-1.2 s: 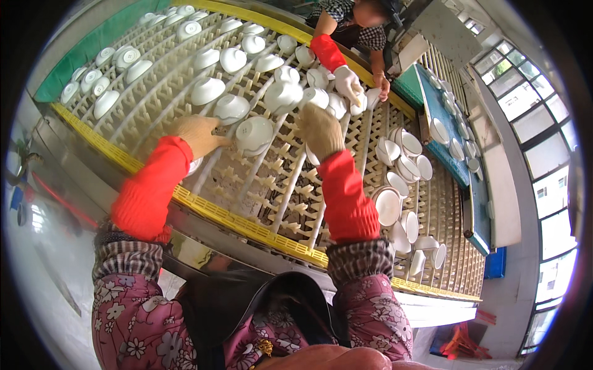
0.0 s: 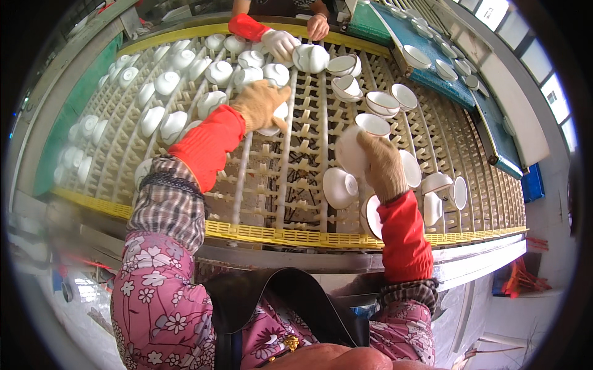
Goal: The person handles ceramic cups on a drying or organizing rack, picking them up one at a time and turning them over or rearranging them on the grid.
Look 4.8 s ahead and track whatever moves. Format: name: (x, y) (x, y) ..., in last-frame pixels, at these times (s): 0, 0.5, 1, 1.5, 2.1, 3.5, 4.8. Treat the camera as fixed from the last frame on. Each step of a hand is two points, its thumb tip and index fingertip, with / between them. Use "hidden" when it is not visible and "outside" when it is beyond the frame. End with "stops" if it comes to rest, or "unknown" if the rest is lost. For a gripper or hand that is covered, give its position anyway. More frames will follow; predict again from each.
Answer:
white ceramic cup: (271, 118) (222, 123) stops
white ceramic cup: (353, 151) (253, 120) stops
white ceramic cup: hidden (355, 149) (339, 168) (297, 195) (248, 193) (201, 194) (201, 194)
white ceramic cup: (372, 127) (372, 127) (356, 143) (267, 139) (288, 129) stops
white ceramic cup: (408, 169) (408, 169) (408, 169) (408, 169) (397, 163) (246, 186) (246, 186)
white ceramic cup: (374, 216) (374, 216) (374, 216) (374, 216) (374, 216) (369, 202) (332, 191)
left hand: (277, 139)/(275, 106) (230, 160)/(230, 131) (256, 227)/(245, 199) (291, 229)/(289, 211) (261, 181)/(263, 170) (190, 190)/(178, 179) (359, 225)/(360, 198)
right hand: (352, 163)/(354, 146) (348, 143)/(361, 133) (338, 162)/(346, 162) (285, 158)/(283, 146) (390, 168)/(401, 159) (375, 208)/(373, 192) (408, 190)/(420, 168)

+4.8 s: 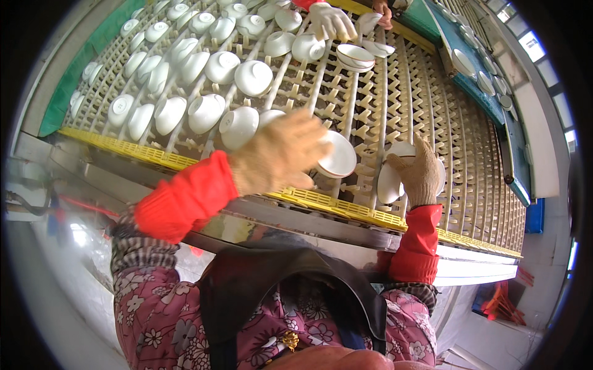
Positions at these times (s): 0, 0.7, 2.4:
white ceramic cup: (272, 123) (277, 90) (259, 84)
white ceramic cup: (401, 155) (390, 149) (305, 89)
white ceramic cup: (437, 176) hidden (415, 160)
left hand: (308, 190)/(313, 160) (274, 107)/(262, 89) (319, 163)/(305, 131)
right hand: (389, 172)/(410, 152) (405, 158)/(402, 142) (409, 153)/(407, 139)

